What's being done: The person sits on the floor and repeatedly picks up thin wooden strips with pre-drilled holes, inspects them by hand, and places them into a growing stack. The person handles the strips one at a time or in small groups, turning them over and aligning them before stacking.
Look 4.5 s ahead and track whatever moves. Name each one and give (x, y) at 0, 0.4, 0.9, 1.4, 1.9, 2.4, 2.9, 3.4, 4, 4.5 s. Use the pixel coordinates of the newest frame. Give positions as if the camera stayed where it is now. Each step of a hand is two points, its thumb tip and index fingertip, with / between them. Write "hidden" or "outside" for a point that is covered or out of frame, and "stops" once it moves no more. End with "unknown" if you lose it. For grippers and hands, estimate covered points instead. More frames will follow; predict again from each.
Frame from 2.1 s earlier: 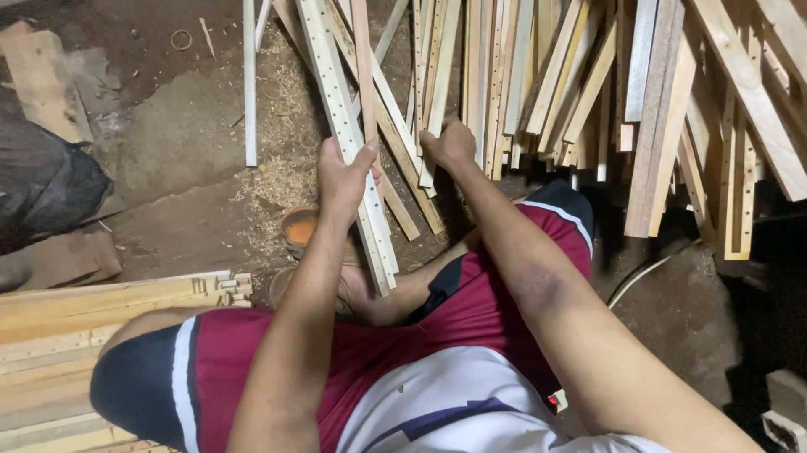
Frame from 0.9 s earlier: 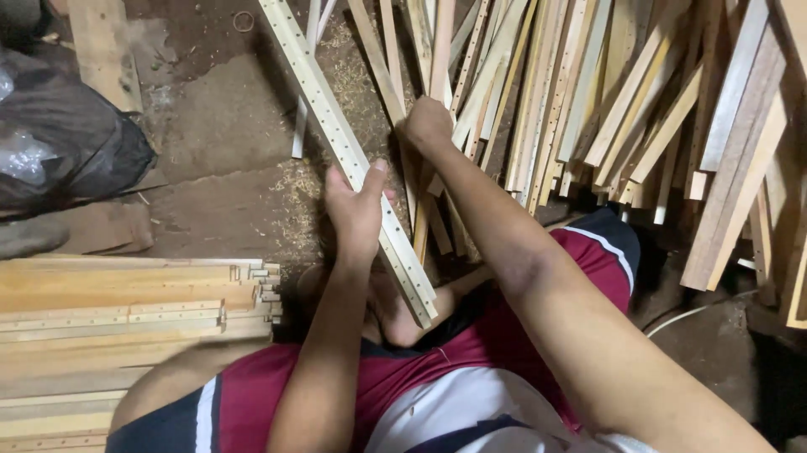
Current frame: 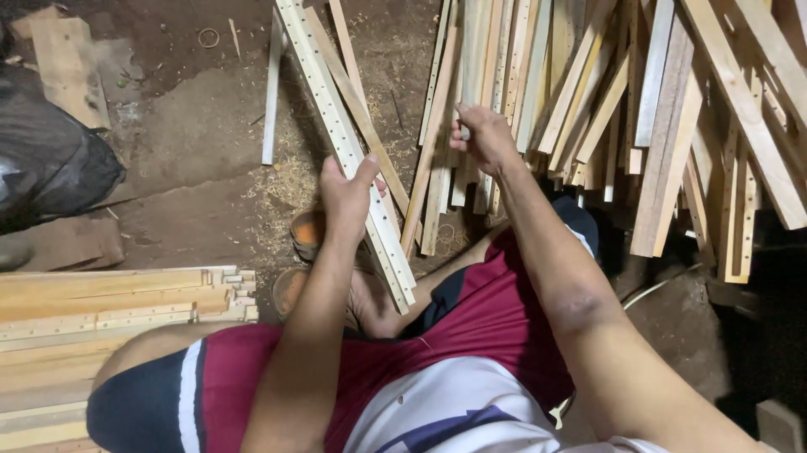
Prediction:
bundle of drilled wooden strips: (345, 151) (341, 157) (311, 154) (299, 150) (295, 147) (307, 130) (355, 131) (364, 138) (351, 140) (368, 148)
pale greenish wooden strip: (435, 69) (435, 69) (435, 69) (428, 80) (417, 99) stops
whitish drilled wooden strip: (472, 63) (352, 141) (324, 145) (312, 140) (308, 137) hidden hidden hidden hidden hidden
whitish drilled wooden strip: (503, 63) (503, 63) (503, 63) (503, 63) (503, 63) (503, 63) (497, 120) (446, 132) (375, 137) (380, 134)
pale drilled wooden strip: hidden hidden hidden hidden hidden hidden hidden (505, 121) (499, 121) (475, 119)
left hand: (364, 163)/(350, 165) (365, 156)/(344, 155) (340, 140)/(326, 137) (322, 134)/(301, 134) (316, 134)/(294, 133) (332, 122)/(325, 99) (391, 135)/(374, 118) (390, 143)/(374, 136) (380, 155)/(369, 153) (403, 155)/(394, 151)
right hand: (462, 106)/(456, 111) (397, 234)/(384, 223) (377, 178)/(372, 174) (421, 149)/(434, 151) (412, 165)/(428, 161) (366, 230)/(362, 177) (485, 170)/(486, 174) (442, 185)/(438, 182) (484, 184)/(487, 185) (472, 185)/(468, 184)

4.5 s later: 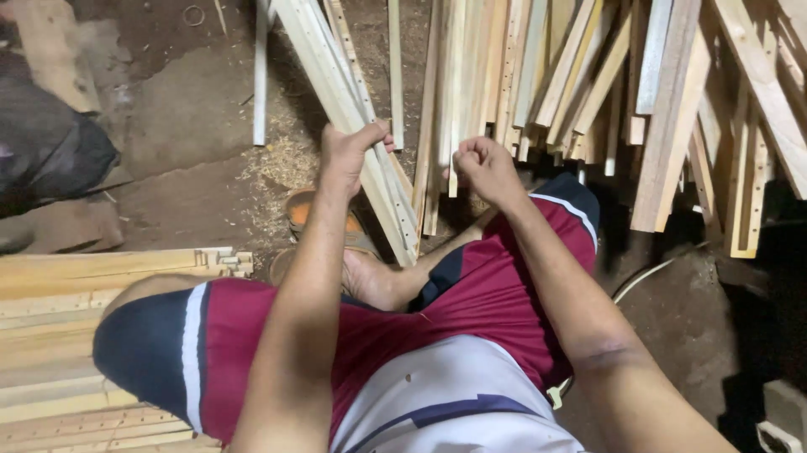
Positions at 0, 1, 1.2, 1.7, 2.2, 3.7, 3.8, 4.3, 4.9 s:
bundle of drilled wooden strips: (349, 123) (176, 131) (185, 137) (216, 192) (246, 181) (311, 159) (324, 150) (382, 159) (367, 135)
rubber band: hidden hidden hidden hidden (459, 200) (439, 182) (440, 176) (429, 114) (402, 89)
left hand: (385, 130)/(377, 126) (145, 80)/(130, 66) (191, 107)/(183, 97) (176, 104)/(189, 95) (250, 86)/(211, 105) (354, 159)/(325, 115) (365, 157)/(335, 133) (426, 196)/(414, 143) (413, 162)/(376, 67)
right hand: (459, 159)/(454, 159) (464, 133)/(404, 119) (395, 134)/(364, 145) (308, 281)/(299, 254) (461, 202)/(460, 196) (453, 167)/(456, 178) (453, 159)/(457, 168) (416, 126)/(415, 131) (452, 87)/(436, 79)

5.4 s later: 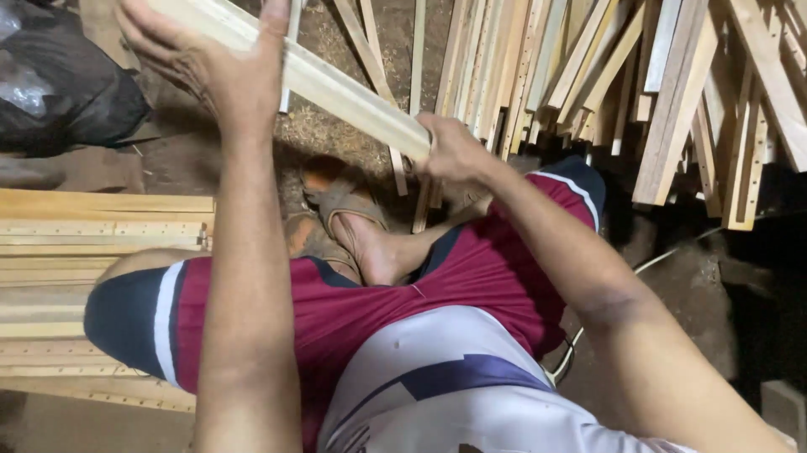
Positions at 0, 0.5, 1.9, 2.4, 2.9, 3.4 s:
bundle of drilled wooden strips: (284, 65) (293, 101) (384, 66) (385, 51) (376, 44) (245, 154)
rubber band: hidden hidden (353, 244) (373, 225) (362, 245) hidden
rubber band: hidden hidden (441, 5) outside outside hidden
left hand: outside (367, 54)/(354, 31) (437, 86)/(430, 19) (450, 90)/(434, 60) (435, 15)/outside (96, 58)/(142, 65)
right hand: (422, 175)/(407, 139) (520, 61)/(511, 85) (432, 2)/(437, 15) outside outside (344, 241)/(331, 169)

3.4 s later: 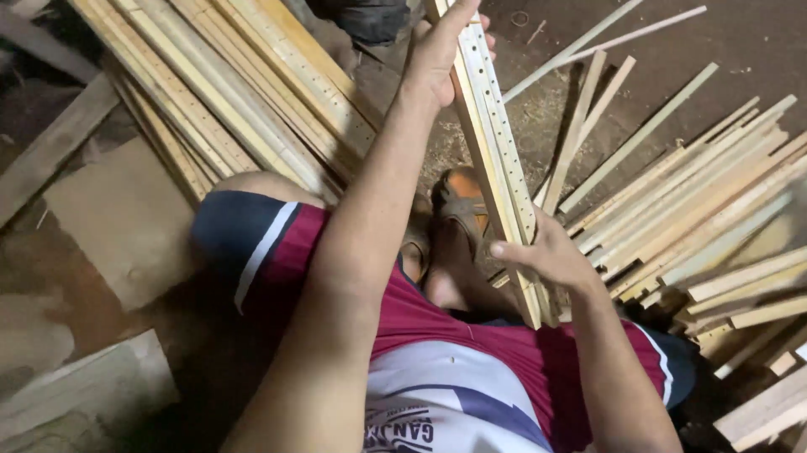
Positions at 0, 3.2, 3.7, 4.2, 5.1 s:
handful of wooden strips: hidden hidden (785, 238) (694, 232) (707, 251)
left hand: (480, 2)/(486, 26) (732, 221)/(706, 219) (782, 226)/(691, 213) (657, 271)/(627, 224) (665, 270)/(645, 229)

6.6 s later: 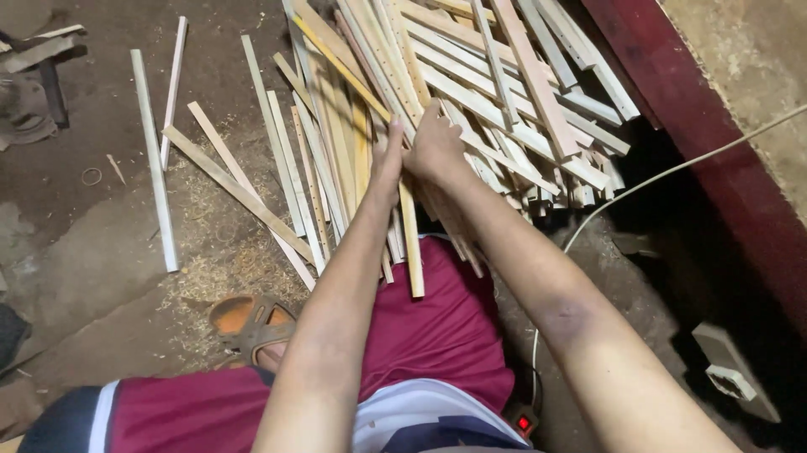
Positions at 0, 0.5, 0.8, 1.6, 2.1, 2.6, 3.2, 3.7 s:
handful of drilled wooden strips: (403, 107) (381, 130) (383, 129) (369, 138) (362, 149) (347, 135) stops
handful of wide wooden strips: (532, 69) (528, 60) (496, 77) (418, 133) (409, 128) hidden hidden hidden
pinkish drilled wooden strip: hidden hidden hidden hidden (424, 116) (410, 121) (218, 188) (248, 196)
tan drilled wooden strip: hidden hidden hidden (463, 83) (463, 83) (463, 83) (458, 70) (412, 125)
left hand: (401, 110)/(385, 136) (382, 128)/(351, 139) (383, 122)/(350, 135) (382, 149)/(342, 143) (367, 146)/(323, 144) (343, 149)/(319, 136) (222, 174)/(238, 184) (237, 189)/(259, 188)
right hand: (396, 154)/(436, 109) (506, 34)/(553, 8) (482, 112)/(508, 87) (567, 66)/(586, 48) (388, 185)/(421, 152) (419, 159)/(410, 172) (440, 115)/(449, 121) (400, 193)/(407, 208)

